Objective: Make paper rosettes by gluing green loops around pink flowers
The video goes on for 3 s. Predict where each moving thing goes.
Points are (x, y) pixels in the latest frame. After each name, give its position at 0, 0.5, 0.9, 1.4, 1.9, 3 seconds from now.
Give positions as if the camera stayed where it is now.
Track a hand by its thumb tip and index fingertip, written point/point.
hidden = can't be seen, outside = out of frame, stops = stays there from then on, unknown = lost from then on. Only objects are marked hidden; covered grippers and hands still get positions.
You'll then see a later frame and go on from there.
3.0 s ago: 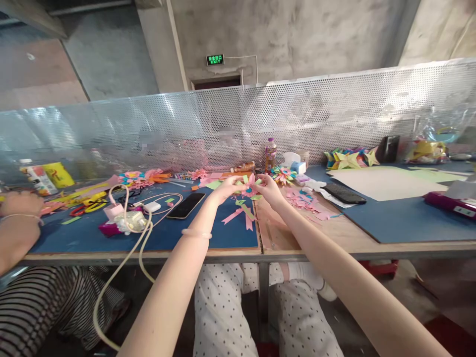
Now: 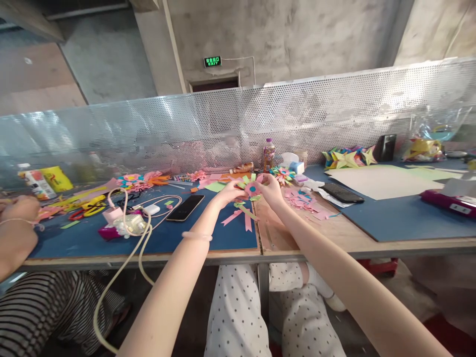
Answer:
right hand: (257, 183)/(258, 178) (257, 182)/(258, 177) (255, 180)/(261, 173) (251, 188)/(252, 186) stops

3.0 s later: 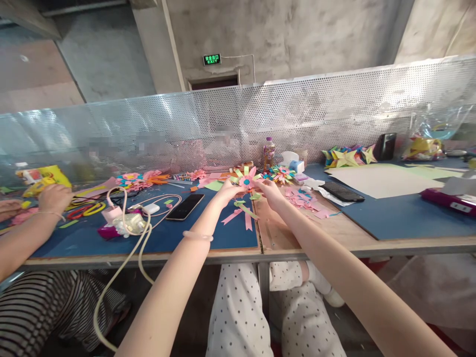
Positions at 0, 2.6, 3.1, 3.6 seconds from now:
pink paper flower with blue center and green loops: (246, 181) (249, 185) (249, 186) (257, 179)
right hand: (253, 181)/(254, 184) (252, 181)/(258, 187) (252, 181)/(258, 188) (261, 175)/(263, 181)

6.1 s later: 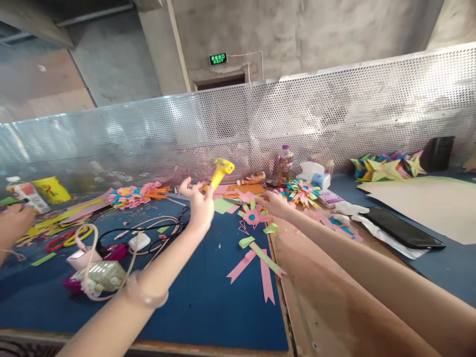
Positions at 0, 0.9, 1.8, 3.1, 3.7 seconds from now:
yellow hot glue gun: hidden (263, 180) (247, 207) stops
green paper loop: (246, 241) (247, 240) (223, 197) stops
right hand: (255, 200)/(256, 196) (251, 192)/(252, 195) (239, 216)/(244, 224) (240, 219)/(245, 228) (240, 219)/(246, 229)

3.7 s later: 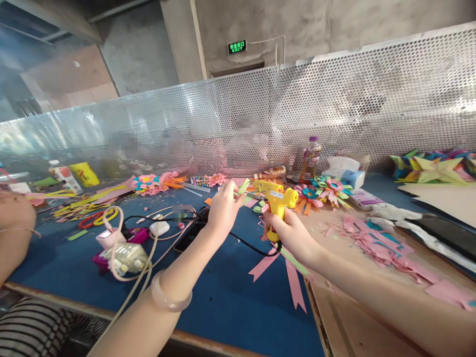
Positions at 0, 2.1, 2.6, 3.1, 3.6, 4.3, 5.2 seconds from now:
pink paper flower with blue center and green loops: (270, 208) (270, 208) (270, 208) (270, 205) (275, 199) (272, 202) (271, 204)
yellow hot glue gun: (277, 200) hidden (181, 195) stops
green paper loop: (244, 187) (234, 193) (242, 193) (257, 204) (254, 204) (255, 207) (256, 208)
left hand: (243, 195)/(239, 195) (233, 172)/(230, 173) (249, 199)/(246, 199) (257, 203)/(256, 209) (253, 206)/(250, 208) (256, 208)/(252, 210) (258, 210)/(255, 211)

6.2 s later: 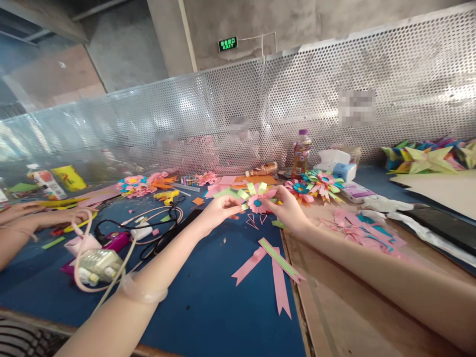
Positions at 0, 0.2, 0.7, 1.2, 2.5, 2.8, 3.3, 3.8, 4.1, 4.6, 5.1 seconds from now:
green paper loop: (244, 206) (244, 206) (244, 208) (242, 210) (240, 214) (242, 210) (248, 215) (258, 214) (260, 223) (261, 227) (260, 229)
left hand: (245, 208)/(241, 208) (246, 208)/(240, 206) (246, 208)/(241, 205) (241, 197)/(240, 198) (244, 201)/(244, 199) (235, 190)/(238, 193) (245, 199)/(246, 198) (242, 197)/(233, 187) (247, 202)/(238, 189) (250, 206)/(241, 191) (251, 206)/(242, 192)
right hand: (262, 197)/(269, 198) (261, 197)/(268, 198) (261, 197)/(268, 198) (261, 198)/(268, 199) (259, 200)/(266, 201) (260, 200)/(264, 198) (260, 215)/(262, 218) (265, 201)/(258, 192) (259, 191)/(258, 202) (258, 201)/(257, 203) (258, 204)/(253, 201)

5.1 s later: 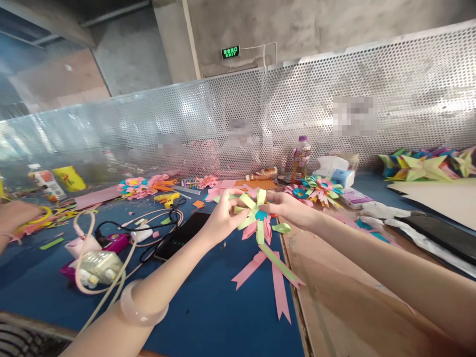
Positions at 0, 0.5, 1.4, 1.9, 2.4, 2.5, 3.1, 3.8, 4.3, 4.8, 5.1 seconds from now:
pink paper flower with blue center and green loops: (260, 215) (259, 215) (259, 215) (255, 207) (258, 188) (254, 194) (241, 201) (254, 193) stops
green paper loop: (260, 233) (260, 233) (260, 232) (257, 223) (244, 220) (242, 219) (228, 216) (242, 207) stops
left hand: (252, 210)/(244, 195) (252, 210)/(244, 195) (252, 210)/(244, 195) (246, 203)/(239, 189) (232, 189)/(236, 188) (230, 186)/(243, 192) (237, 197)/(232, 188) (241, 198)/(241, 197) (245, 208)/(246, 206) stops
right hand: (259, 208)/(254, 205) (260, 208)/(255, 208) (259, 209)/(253, 205) (259, 204)/(253, 203) (268, 193)/(271, 195) (268, 199)/(268, 202) (262, 211)/(257, 198) (258, 194)/(258, 199) stops

